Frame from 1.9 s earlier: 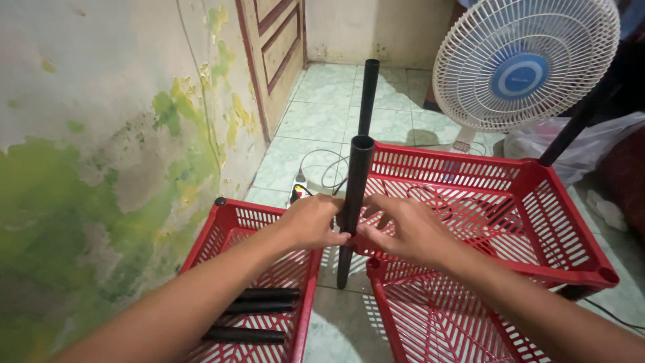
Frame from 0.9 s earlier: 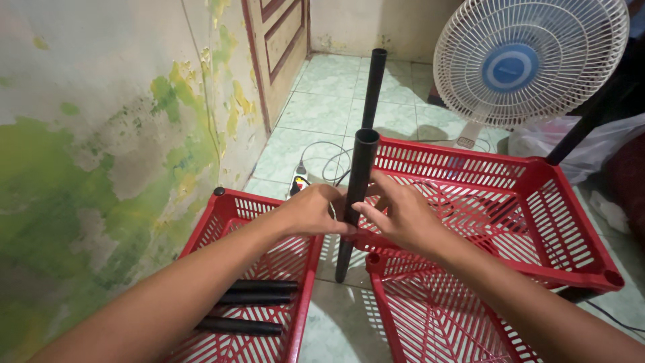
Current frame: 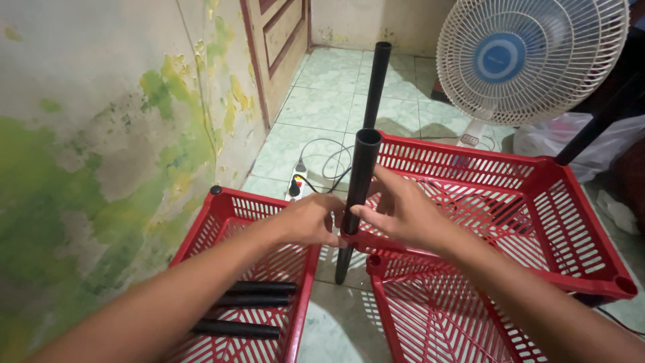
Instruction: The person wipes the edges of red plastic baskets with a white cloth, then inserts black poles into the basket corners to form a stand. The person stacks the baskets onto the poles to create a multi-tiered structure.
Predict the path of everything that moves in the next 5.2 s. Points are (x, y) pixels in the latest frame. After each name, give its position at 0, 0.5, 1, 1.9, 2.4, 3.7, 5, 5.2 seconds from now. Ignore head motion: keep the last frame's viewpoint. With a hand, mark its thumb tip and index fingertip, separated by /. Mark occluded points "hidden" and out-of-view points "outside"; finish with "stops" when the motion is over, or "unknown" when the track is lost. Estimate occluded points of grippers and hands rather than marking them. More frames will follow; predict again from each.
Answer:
black pole: (360, 182) (359, 185) (359, 182) (347, 187) stops
black pole: hidden hidden hidden (261, 311) (273, 265) outside (624, 222) (622, 222)
left hand: (344, 249)/(344, 225) (344, 252)/(340, 228) (342, 249)/(345, 220) (241, 312)/(249, 288) (294, 269)/(290, 275) (571, 284)/(564, 271) (555, 276)/(546, 258) (547, 273)/(537, 258)
right hand: (357, 212)/(355, 179) (351, 218)/(355, 188) (349, 220)/(359, 195) (339, 292)/(360, 284) (346, 291)/(348, 252) (636, 263)/(644, 254) (608, 254)/(615, 239) (604, 251)/(610, 239)

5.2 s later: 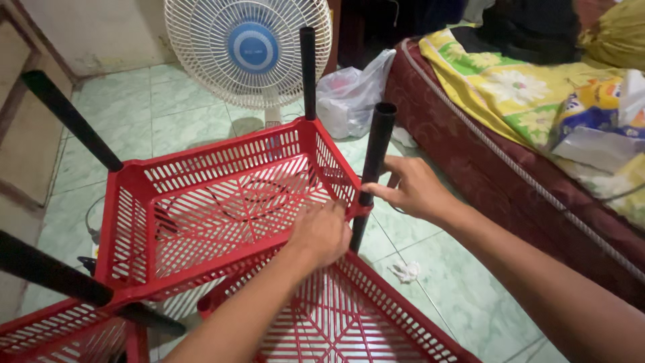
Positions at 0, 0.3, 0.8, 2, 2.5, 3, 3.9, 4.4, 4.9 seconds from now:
red plastic basket: (333, 323) (333, 323) (333, 323) (430, 317) (413, 272) (384, 109) outside outside outside
left hand: (345, 225)/(338, 214) (337, 261)/(344, 235) outside (440, 328)/(449, 308) (424, 264)/(437, 251) unknown
right hand: (365, 190)/(369, 175) (378, 229)/(383, 205) (420, 338)/(423, 310) (550, 185)/(542, 202) (564, 65)/(560, 73) unknown

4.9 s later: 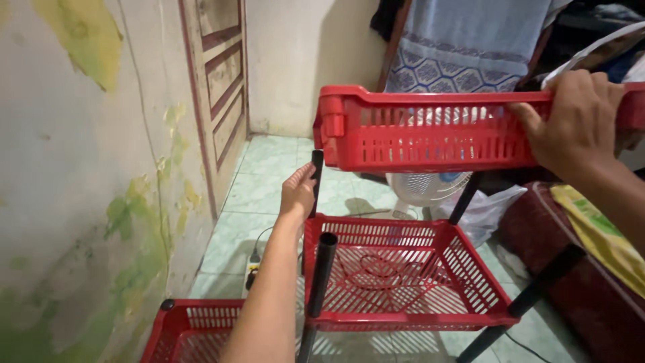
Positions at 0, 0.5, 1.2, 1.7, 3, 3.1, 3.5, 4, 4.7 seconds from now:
red plastic basket: (469, 129) (461, 142) (450, 161) (451, 176) (376, 205) (351, 202) (386, 196) (400, 205) (374, 204)
left hand: (310, 180)/(313, 165) (313, 177)/(319, 169) (302, 132)/(306, 127) (326, 196)/(304, 152) (264, 196)/(259, 159) (283, 191)/(274, 162) (501, 161)/(481, 149) (476, 150)/(461, 140) (472, 142)/(448, 137)
right hand: (518, 110)/(555, 107) (516, 124)/(550, 121) (503, 163)/(542, 158) (505, 196)/(532, 186) (491, 223)/(519, 222) (531, 196)/(543, 209) (541, 199)/(506, 197) (523, 199)/(498, 190) (554, 169)/(510, 174)

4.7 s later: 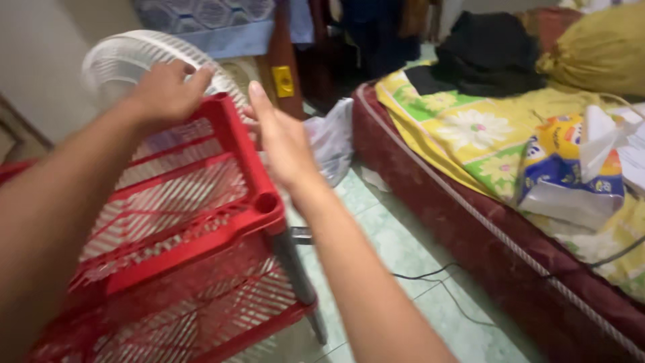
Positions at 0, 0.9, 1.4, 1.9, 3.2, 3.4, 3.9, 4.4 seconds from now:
red plastic basket: (151, 207) outside outside hidden hidden hidden hidden hidden
left hand: (208, 79)/(190, 81) outside outside outside outside outside unknown
right hand: (260, 95)/(244, 114) outside outside outside outside outside unknown

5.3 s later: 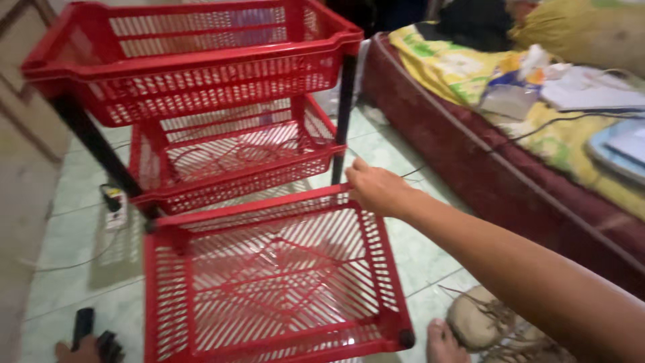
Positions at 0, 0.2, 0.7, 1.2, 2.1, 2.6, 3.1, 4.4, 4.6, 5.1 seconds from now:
red plastic basket with black corner caps: (274, 277) (274, 280) (280, 280) (281, 278) (294, 263) (299, 276) (290, 249) (291, 232) stops
bunch of black poles: (93, 343) outside stops
small white cloth: hidden hidden hidden (378, 214) (375, 220) (299, 208) (267, 225) (234, 213) (217, 228) (209, 231)
left hand: (128, 361)/(93, 335) (138, 325)/(95, 293) (181, 298)/(165, 283) (184, 298)/(178, 300) (268, 338)/(259, 309) (263, 275)/(253, 270) (250, 222)/(247, 220) (235, 291)/(152, 232) (230, 288)/(155, 237) (223, 286)/(161, 243)
right hand: (348, 194)/(352, 181) (348, 194)/(346, 185) (348, 218)/(342, 203) (383, 220)/(373, 213) (379, 227)/(375, 226) (305, 239)/(281, 206) (260, 238)/(264, 228) (186, 223)/(195, 215) (188, 237)/(177, 225) (182, 243)/(177, 231)

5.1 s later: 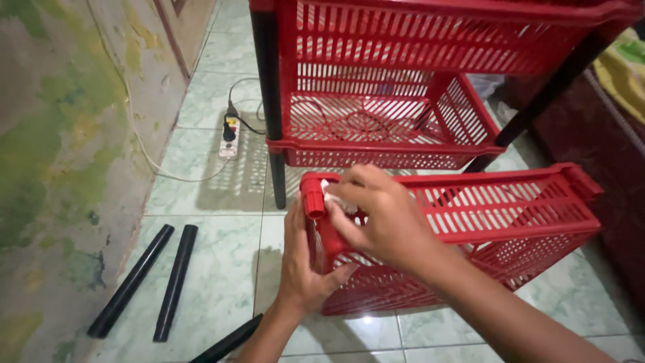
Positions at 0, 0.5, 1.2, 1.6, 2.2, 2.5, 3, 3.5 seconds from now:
red plastic basket with black corner caps: (448, 237) (450, 261) (492, 280) (509, 273) (490, 267) (483, 265) (476, 261) (492, 269)
small white cloth: (331, 193) (338, 199) (381, 246) (387, 212) (390, 229) (387, 214) (394, 212) (406, 224)
left hand: (356, 267)/(300, 195) (363, 272)/(309, 195) (388, 280)/(329, 192) (403, 253)/(375, 163) (416, 241)/(378, 158) (406, 237)/(381, 173) (384, 201)/(375, 184) (368, 210)/(374, 192)
right hand: (332, 207)/(330, 191) (343, 210)/(348, 201) (392, 262)/(379, 243) (393, 225)/(391, 217) (400, 245)/(384, 228) (398, 231)/(387, 222) (399, 238)/(392, 211) (412, 250)/(404, 203)

